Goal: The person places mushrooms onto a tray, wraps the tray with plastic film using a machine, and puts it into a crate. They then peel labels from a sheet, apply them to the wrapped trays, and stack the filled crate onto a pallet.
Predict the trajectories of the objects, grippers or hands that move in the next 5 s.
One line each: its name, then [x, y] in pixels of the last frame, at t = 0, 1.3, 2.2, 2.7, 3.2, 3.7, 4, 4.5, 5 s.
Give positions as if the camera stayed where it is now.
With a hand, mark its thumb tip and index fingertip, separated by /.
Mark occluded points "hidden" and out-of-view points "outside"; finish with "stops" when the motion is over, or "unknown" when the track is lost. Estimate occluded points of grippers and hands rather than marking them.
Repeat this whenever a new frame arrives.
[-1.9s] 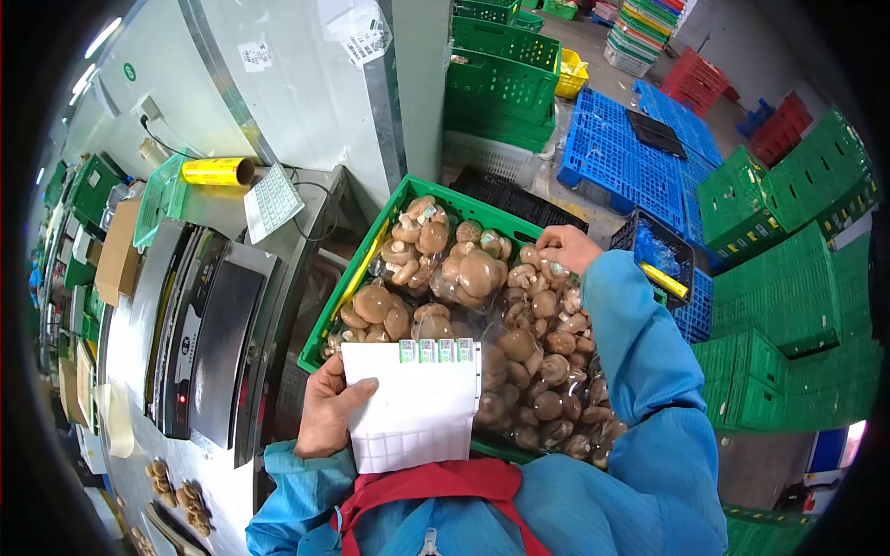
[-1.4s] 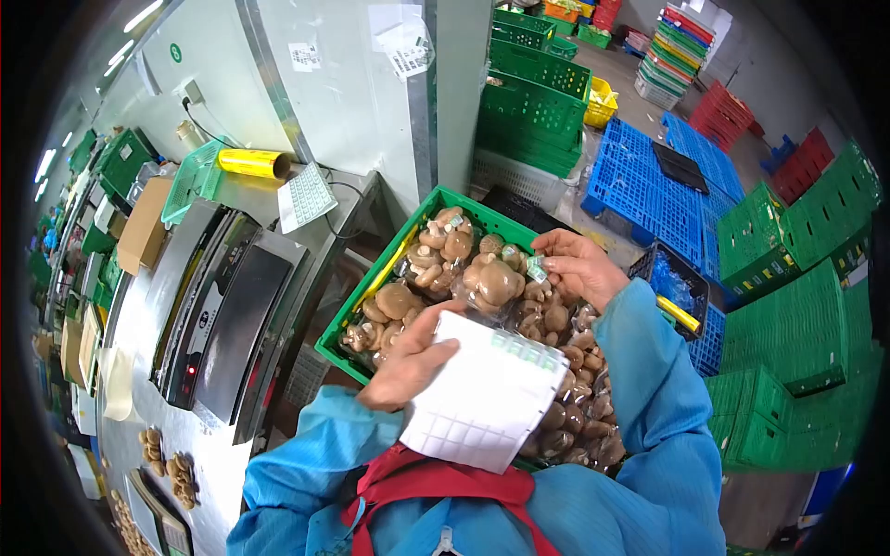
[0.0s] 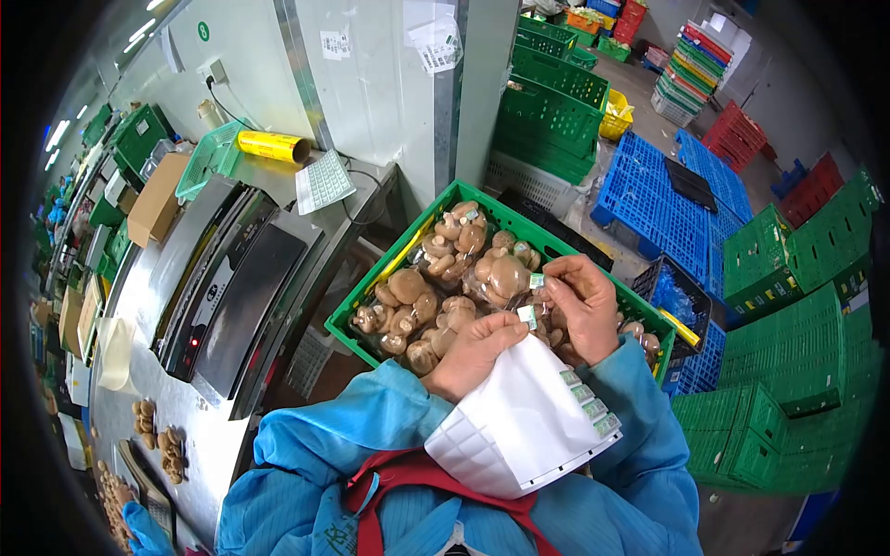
white sheet of green labels: [523, 417] [552, 432] [534, 362] [540, 382] [529, 393] [380, 404] [372, 414] [343, 368] [349, 382]
left hand: [520, 327]/[527, 332] [551, 352]/[558, 337] [509, 359]/[498, 323] [526, 358]/[528, 341] [508, 358]/[510, 339] [341, 383]/[338, 360] [336, 402]/[329, 382] [316, 358]/[310, 343] [319, 346]/[328, 340]
right hand: [550, 282]/[549, 272] [567, 325]/[567, 322] [599, 297]/[598, 288] [579, 353]/[578, 345] [662, 330]/[660, 328] [622, 299]/[616, 294] [427, 275]/[424, 267] [385, 305]/[383, 301] [382, 329]/[378, 318]

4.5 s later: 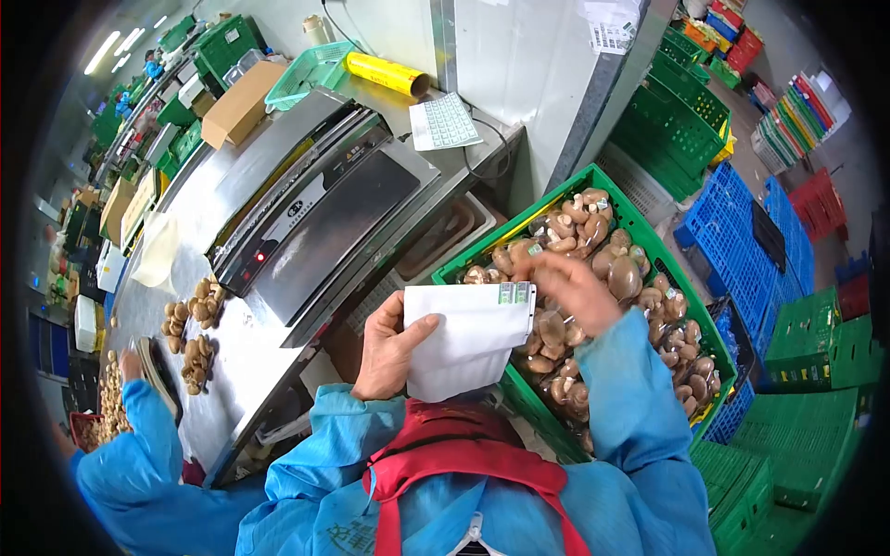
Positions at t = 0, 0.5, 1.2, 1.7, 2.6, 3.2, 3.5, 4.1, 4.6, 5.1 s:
white sheet of green labels: [466, 336] [469, 353] [465, 369] [507, 374] [525, 286] [456, 322] [446, 359] [415, 470] [475, 465] [508, 468]
left hand: [437, 318]/[433, 299] [447, 306]/[453, 301] [448, 323]/[450, 321] [485, 336]/[485, 328] [451, 361]/[449, 308] [403, 370]/[396, 341] [398, 410]/[395, 381] [376, 416]/[381, 418] [457, 423]/[456, 419] [503, 444]/[507, 419]
right hand: [531, 279]/[526, 273] [525, 305]/[522, 292] [586, 306]/[588, 299] [630, 350]/[631, 340] [591, 352]/[586, 348] [523, 386]/[539, 357] [520, 421]/[521, 406] [489, 464]/[499, 465] [537, 449]/[543, 432] [528, 436]/[529, 428]

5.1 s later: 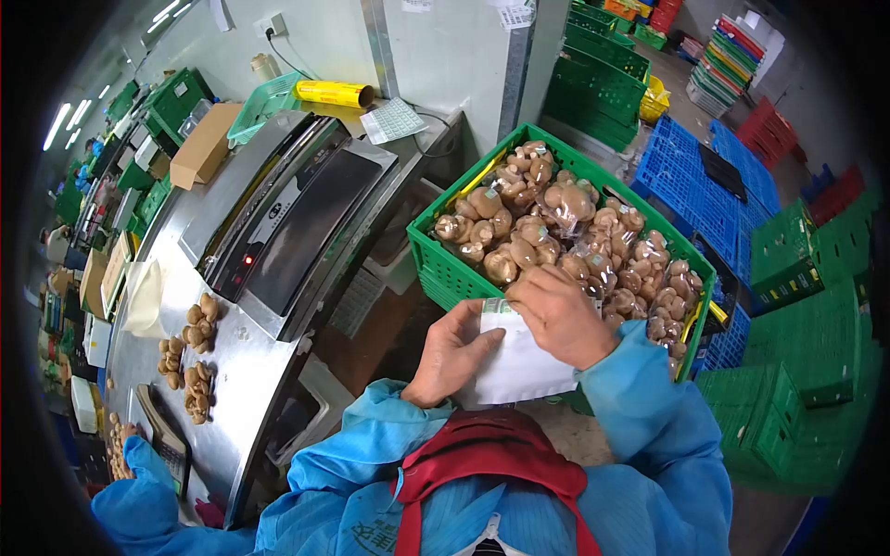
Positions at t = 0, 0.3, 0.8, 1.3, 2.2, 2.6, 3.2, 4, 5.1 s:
white sheet of green labels: [515, 356] [511, 366] [509, 365] [500, 373] [535, 362] [508, 364] [521, 355] [372, 209] [387, 123]
left hand: [503, 335]/[499, 311] [504, 320]/[503, 332] [484, 315]/[485, 327] [475, 325]/[476, 336] [517, 323]/[519, 329] [495, 326]/[499, 330] [520, 328]/[503, 303] [336, 185]/[326, 177] [365, 97]/[360, 95]
right hand: [521, 310]/[519, 302] [538, 330]/[532, 315] [641, 300]/[636, 298] [640, 301]/[658, 291] [621, 314]/[610, 289] [537, 322]/[511, 304] [549, 326]/[519, 304] [503, 209]/[498, 194] [630, 295]/[636, 291]

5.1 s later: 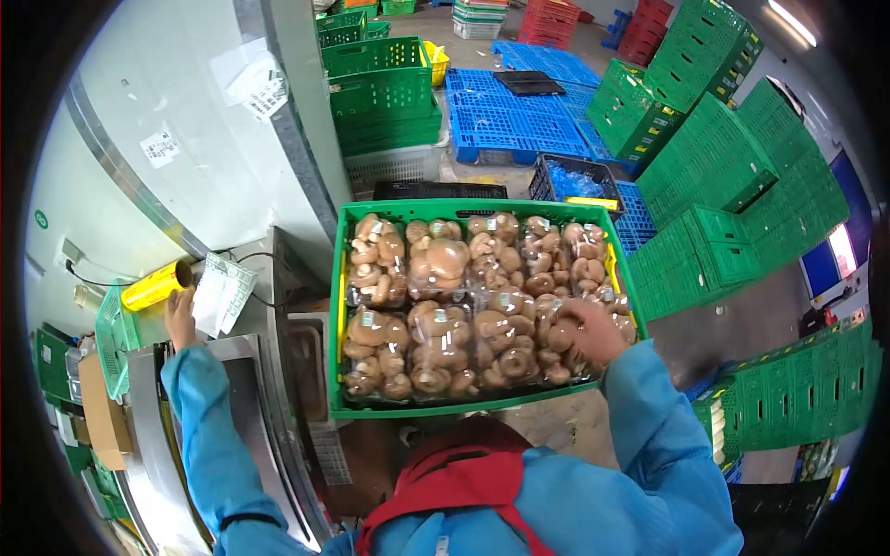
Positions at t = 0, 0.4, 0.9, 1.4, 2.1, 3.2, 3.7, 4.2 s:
green crate of wrapped mushrooms: [480, 303] [498, 299] [530, 303] [618, 334] [715, 451] [682, 460] [689, 466] [689, 466]
left hand: [184, 291]/[178, 289] [331, 304]/[338, 306] [405, 247]/[402, 267] [537, 263]/[525, 284] [726, 361]/[714, 369] [682, 407]/[677, 412] [700, 449]/[695, 449] [706, 461]/[700, 459]
right hand: [563, 324]/[565, 314] [625, 284]/[622, 284] [622, 281]/[620, 292] [693, 364]/[682, 371] [726, 501]/[719, 507] [686, 500]/[678, 506] [657, 530]/[652, 530] [546, 549]/[539, 552]

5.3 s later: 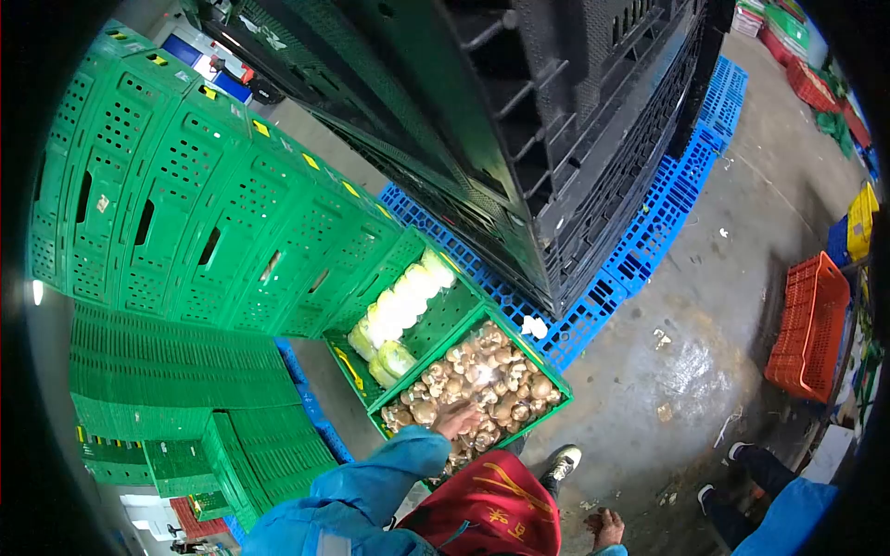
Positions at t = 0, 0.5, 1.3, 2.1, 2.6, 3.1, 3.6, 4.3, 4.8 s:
tall stack of black crates of greens: [535, 132] [535, 132] [535, 132] [501, 77] [495, 70] [465, 53] [466, 39] [514, 175] [514, 175]
left hand: [474, 405]/[474, 404] [499, 437]/[500, 436] [538, 366]/[479, 325] [553, 276]/[509, 260] [508, 309]/[492, 310] [499, 188]/[474, 189] [478, 85]/[434, 91] [530, 478]/[530, 478] [427, 482]/[417, 485]
right hand: [603, 508]/[597, 507] [622, 527]/[622, 526] [697, 499]/[691, 497] unknown

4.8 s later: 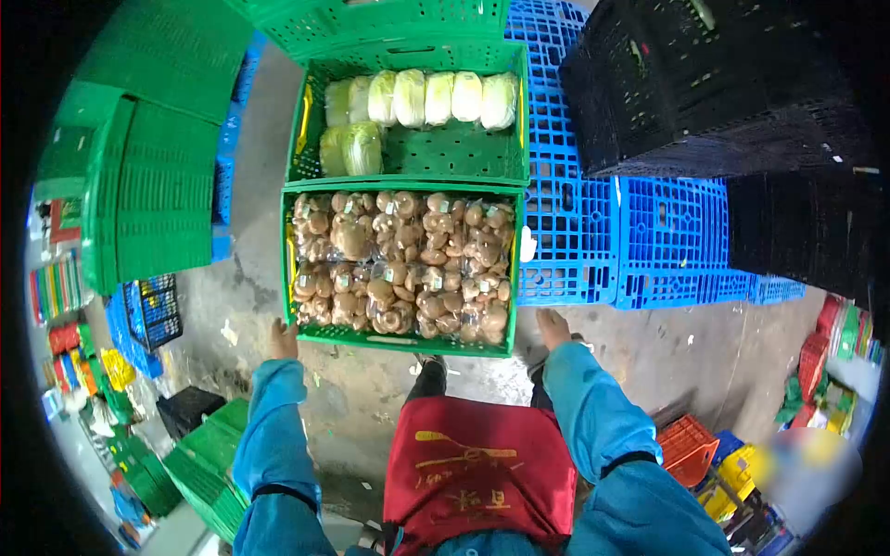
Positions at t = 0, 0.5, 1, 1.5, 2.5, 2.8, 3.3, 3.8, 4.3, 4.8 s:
green crate of wrapped mushrooms: [402, 267] [405, 260] [407, 258] [561, 272] [662, 257] stops
left hand: [294, 323]/[279, 316] [294, 277]/[281, 271] [295, 278]/[300, 285] [468, 307]/[473, 306] [536, 291]/[522, 284] [559, 379]/[544, 375] [522, 400]/[518, 386] [414, 539]/[418, 533] outside outside
right hand: [537, 313]/[542, 312] [512, 280]/[517, 278] [526, 274]/[531, 276] [670, 267]/[671, 272] [681, 352]/[688, 349] [538, 508]/[536, 509] [390, 508]/[386, 501] [284, 518]/[284, 512] [303, 549]/[304, 544] outside

